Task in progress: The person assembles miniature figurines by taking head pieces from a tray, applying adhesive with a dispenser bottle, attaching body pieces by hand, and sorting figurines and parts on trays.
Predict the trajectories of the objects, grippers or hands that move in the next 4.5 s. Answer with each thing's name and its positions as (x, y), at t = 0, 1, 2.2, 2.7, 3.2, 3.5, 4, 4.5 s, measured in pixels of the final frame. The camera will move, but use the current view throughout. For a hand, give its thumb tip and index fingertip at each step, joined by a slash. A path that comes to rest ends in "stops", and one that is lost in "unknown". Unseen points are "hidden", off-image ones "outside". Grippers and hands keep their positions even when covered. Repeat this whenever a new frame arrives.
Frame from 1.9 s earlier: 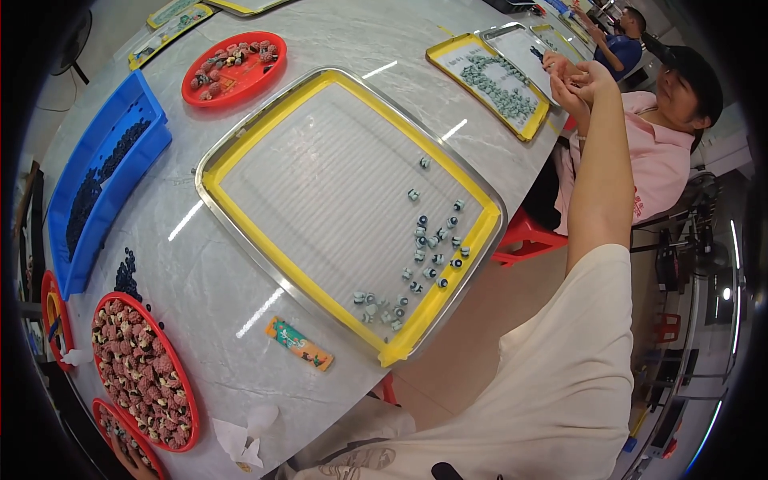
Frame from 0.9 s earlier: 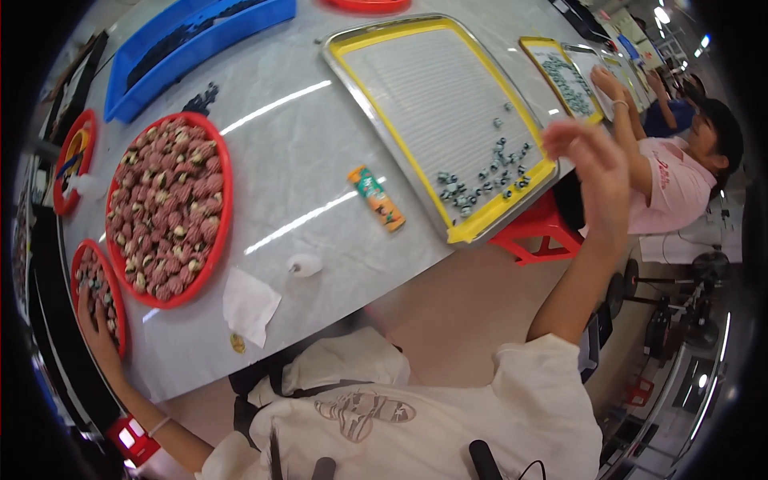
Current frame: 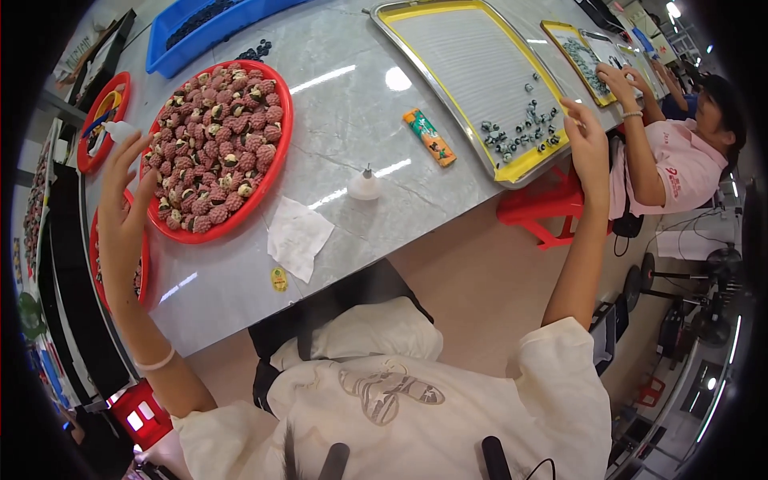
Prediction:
translucent glue bottle with needle tip: (364, 186) (364, 186) (364, 186) (355, 189) (372, 192) (373, 194) (334, 215) (374, 229)
pink and cream figurine head: hidden hidden (236, 241) (286, 247) (261, 255) (261, 253) (266, 254) (268, 252)
left hand: (149, 169)/(146, 136) (220, 116)/(226, 96) (245, 250)/(232, 233) (293, 260)/(284, 234) (252, 269)/(258, 245) (251, 271)/(259, 236) (258, 264)/(268, 237) (263, 258)/(271, 239)
right hand: (567, 119)/(563, 101) (563, 117)/(550, 98) (518, 148)/(514, 136) (360, 212)/(357, 178) (382, 201)/(393, 168) (411, 194)/(390, 156) (350, 217)/(363, 163) (413, 235)/(402, 165)

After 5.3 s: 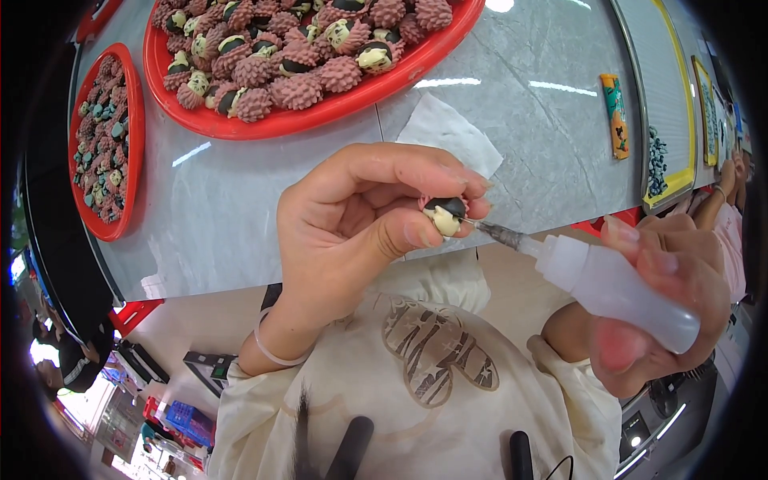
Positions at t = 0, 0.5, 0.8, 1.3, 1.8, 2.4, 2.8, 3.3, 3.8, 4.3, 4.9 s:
translucent glue bottle with needle tip: (612, 288) (635, 148) (561, 124) (561, 124) (561, 124) (561, 124) (561, 124) (561, 124) (591, 151) (647, 259) (623, 315)
pink and cream figurine head: (444, 214) (450, 209) (412, 205) (416, 207) (526, 260) (493, 259) (66, 174) hidden hidden hidden hidden
small blue figurine body: hidden hidden hidden (674, 178) (583, 268) (514, 263) (62, 183) hidden hidden hidden hidden
pink and cream figurine head: hidden hidden hidden hidden hidden hidden hidden (205, 51) (193, 107) (444, 260) (453, 264)
left hand: (448, 231)/(434, 178) (434, 224)/(437, 173) (410, 215)/(389, 174) (413, 224)/(394, 179) (533, 284)/(501, 209) (500, 307)/(476, 234) (87, 179)/(78, 143) (206, 66)/(216, 27) (227, 122)/(199, 82) (461, 299)/(432, 194) (463, 306)/(442, 216)
right hand: (668, 296)/(673, 194) (618, 177)/(648, 146) (595, 149)/(616, 122) (678, 188)/(684, 172) (605, 285)/(602, 234) (503, 270)/(545, 270) (587, 376)/(624, 288) (657, 205)/(659, 173) (587, 160)/(591, 104) (684, 326)/(662, 190) (614, 370)/(658, 262)

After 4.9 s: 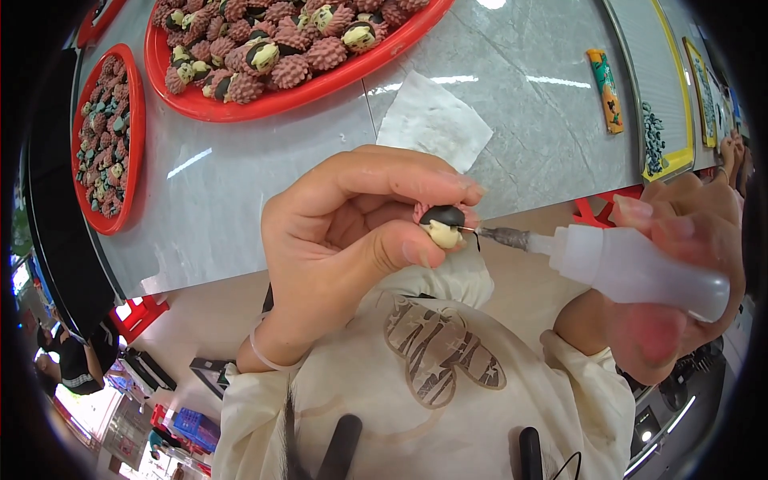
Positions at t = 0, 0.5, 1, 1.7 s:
translucent glue bottle with needle tip: (631, 266) (568, 100) (599, 84) (599, 84)
pink and cream figurine head: (443, 224) (447, 222) (460, 215) (476, 226)
left hand: (455, 264)/(431, 181) (448, 250)/(430, 185) (468, 239)/(436, 181) (481, 250)/(458, 186)
right hand: (628, 336)/(661, 218) (554, 128)/(594, 110) (658, 150)/(663, 130) (691, 184)/(685, 147)

